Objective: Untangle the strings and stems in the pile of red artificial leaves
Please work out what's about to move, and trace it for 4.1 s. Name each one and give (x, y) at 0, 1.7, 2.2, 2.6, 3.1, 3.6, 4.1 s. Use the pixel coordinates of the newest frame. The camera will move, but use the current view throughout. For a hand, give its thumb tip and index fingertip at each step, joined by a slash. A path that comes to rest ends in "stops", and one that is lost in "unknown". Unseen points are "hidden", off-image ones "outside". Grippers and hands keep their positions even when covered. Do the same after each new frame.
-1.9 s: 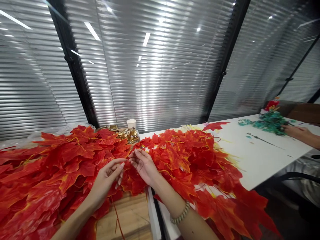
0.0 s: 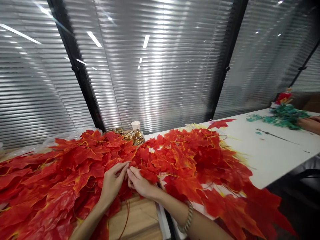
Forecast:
red leaf sprig with thin red string: (129, 169) (131, 166) (129, 164) (135, 165) (136, 164) (134, 167) (133, 166)
left hand: (128, 167)/(131, 162) (132, 165)/(131, 162) (127, 166)/(128, 160) (136, 175)/(139, 167) (133, 178)/(141, 171) (132, 179)/(141, 174) (132, 175)/(134, 175)
right hand: (126, 168)/(127, 177) (130, 170)/(126, 171) (132, 164)/(132, 172) (134, 159)/(134, 165) (135, 157)/(133, 164) (133, 159)/(130, 164) (137, 156)/(133, 160)

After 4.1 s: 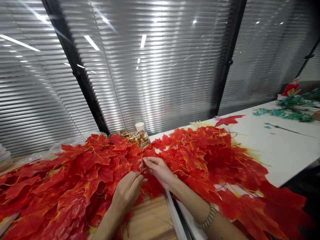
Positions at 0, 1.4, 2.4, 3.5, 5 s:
red leaf sprig with thin red string: (142, 170) (139, 174) (139, 158) (137, 151) (143, 158)
left hand: (143, 179)/(144, 179) (140, 167)/(145, 181) (110, 166)/(105, 172) (111, 166)/(108, 161) (135, 170)/(135, 167)
right hand: (146, 160)/(141, 163) (134, 179)/(135, 186) (155, 183)/(152, 188) (178, 141)/(179, 149) (156, 148)/(152, 151)

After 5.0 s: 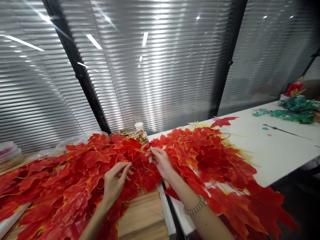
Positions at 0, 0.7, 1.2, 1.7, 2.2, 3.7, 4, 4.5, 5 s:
red leaf sprig with thin red string: (139, 157) (137, 152) (133, 168) (135, 167) (139, 167) (141, 162) (139, 163) stops
left hand: (131, 168)/(132, 165) (119, 166)/(119, 165) (129, 168)/(133, 166) (133, 171)/(137, 168) (133, 172)/(136, 169) (127, 171)/(136, 166) (126, 170)/(132, 165) (121, 165)/(121, 165) (118, 166)/(121, 162)
right hand: (151, 148)/(147, 151) (161, 143)/(161, 142) (140, 168)/(134, 161) (139, 165)/(137, 167) (147, 159)/(147, 161) (160, 146)/(156, 149) (157, 147)/(153, 151) stops

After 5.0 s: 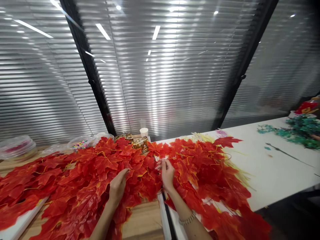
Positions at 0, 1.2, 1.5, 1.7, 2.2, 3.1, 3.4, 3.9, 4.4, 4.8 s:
left hand: (126, 175)/(129, 170) (143, 180)/(148, 182) (149, 183)/(148, 183) (146, 180)/(147, 180) (142, 177)/(143, 177) (108, 167)/(105, 160) (112, 164)/(105, 156) (114, 166)/(113, 159) (133, 177)/(132, 168) (142, 179)/(142, 170)
right hand: (164, 160)/(160, 163) (150, 172)/(145, 172) (147, 173)/(143, 173) (149, 170)/(144, 169) (147, 173)/(146, 173) (149, 174)/(148, 177) (147, 175)/(146, 179) (144, 178)/(144, 182) (146, 175)/(145, 178) (145, 176)/(142, 178)

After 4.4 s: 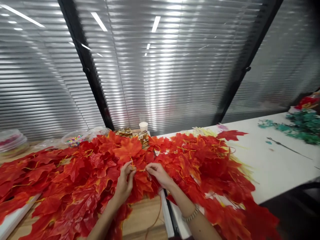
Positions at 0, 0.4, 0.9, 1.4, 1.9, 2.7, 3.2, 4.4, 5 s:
left hand: (132, 171)/(131, 162) (141, 174)/(141, 164) (140, 172)/(139, 162) (141, 173)/(140, 165) (141, 173)/(140, 165) (141, 174)/(141, 165) (141, 173)/(140, 165) (141, 173)/(142, 168) (142, 175)/(145, 170)

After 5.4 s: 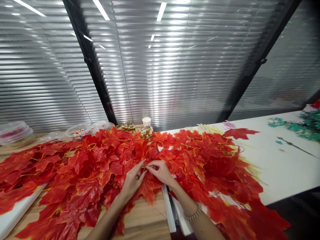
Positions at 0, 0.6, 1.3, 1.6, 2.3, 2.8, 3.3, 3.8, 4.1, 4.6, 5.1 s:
red leaf sprig with thin red string: (146, 167) (146, 167) (148, 162) (148, 157) (148, 160) (223, 95) outside (216, 143) hidden hidden hidden
smaller heap of red artificial leaves: (212, 167) (212, 167) (212, 167) (212, 167) (212, 167) (212, 167) (212, 167) (212, 167) (215, 166) (223, 162) (228, 171)
left hand: (144, 171)/(145, 161) (144, 172)/(146, 161) (141, 169)/(143, 160) (141, 168)/(144, 160) (150, 175)/(152, 165) (150, 179)/(153, 165) (150, 178)/(153, 163) (154, 186)/(156, 172) (153, 184)/(159, 178) (146, 189)/(152, 177) (144, 189)/(149, 174)
right hand: (147, 166)/(145, 168) (146, 167)/(145, 171) (151, 160)/(148, 163) (152, 159)/(150, 163) (150, 160)/(148, 164) (236, 95)/(229, 97) outside (227, 136)/(224, 138) (172, 186)/(162, 171) (203, 169)/(197, 165) (168, 193)/(161, 180)

